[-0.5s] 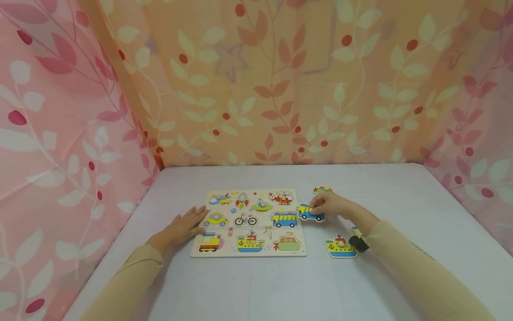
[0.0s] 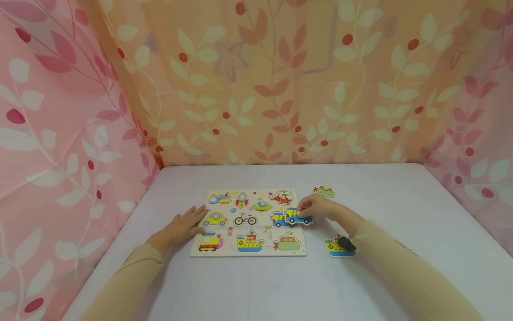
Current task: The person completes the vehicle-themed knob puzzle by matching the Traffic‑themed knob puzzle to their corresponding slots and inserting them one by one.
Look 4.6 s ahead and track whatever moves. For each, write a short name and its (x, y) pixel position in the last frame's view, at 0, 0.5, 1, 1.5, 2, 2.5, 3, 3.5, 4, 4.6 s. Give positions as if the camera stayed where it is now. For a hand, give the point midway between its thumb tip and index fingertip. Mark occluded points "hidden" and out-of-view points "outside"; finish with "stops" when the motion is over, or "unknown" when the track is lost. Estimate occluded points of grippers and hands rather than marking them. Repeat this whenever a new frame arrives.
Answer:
blue bus puzzle piece: (298, 217) (294, 216) (284, 217) stops
right hand: (297, 215) (292, 214) (282, 215) (282, 219) (301, 204) (333, 200) (361, 219) (368, 232) stops

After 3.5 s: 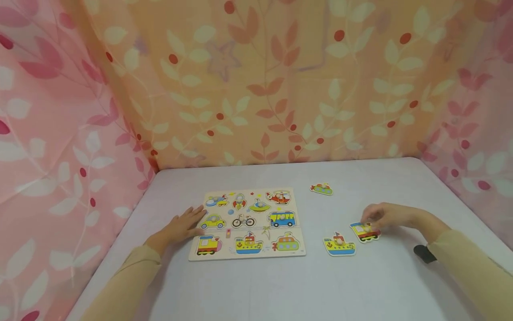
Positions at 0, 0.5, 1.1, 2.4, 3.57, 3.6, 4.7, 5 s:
red and yellow train puzzle piece: (366, 232) (364, 232) (365, 230) (312, 214) (265, 226) (264, 227) (224, 246) (218, 245)
right hand: (367, 229) (366, 233) (365, 232) (312, 215) (263, 226) (262, 227) (221, 247) (214, 246)

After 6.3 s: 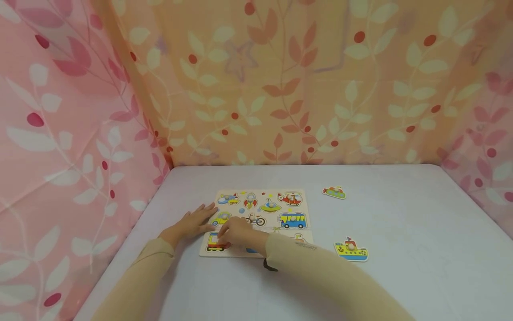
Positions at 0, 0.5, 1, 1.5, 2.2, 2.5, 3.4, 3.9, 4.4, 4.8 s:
yellow and blue ship puzzle piece: (351, 251) (351, 251) (351, 251) (351, 251) (351, 251) (351, 251) (352, 252) (352, 252) (351, 251) (340, 245)
right hand: (215, 242) (240, 227) (276, 221) (301, 222) (331, 232) (340, 236) (353, 250) (350, 251) (350, 250) (337, 244)

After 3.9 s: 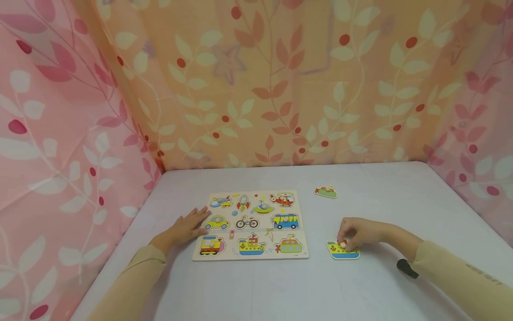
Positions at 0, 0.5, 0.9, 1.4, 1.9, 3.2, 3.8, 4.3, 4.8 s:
yellow and blue ship puzzle piece: (343, 250) (343, 249) (331, 243) (306, 240) (295, 242) (267, 246) (253, 245) stops
right hand: (342, 249) (342, 248) (329, 242) (302, 238) (292, 239) (263, 245) (250, 246) (249, 244) (278, 223)

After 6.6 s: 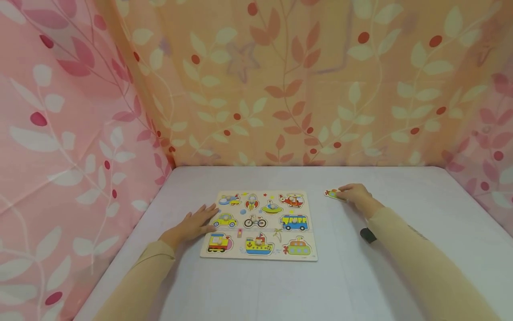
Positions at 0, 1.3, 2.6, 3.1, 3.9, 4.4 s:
green submarine puzzle piece: (336, 194) (336, 204) (325, 226) (320, 233) (303, 246) (299, 246)
right hand: (340, 193) (337, 203) (324, 225) (318, 230) (303, 243) (298, 244)

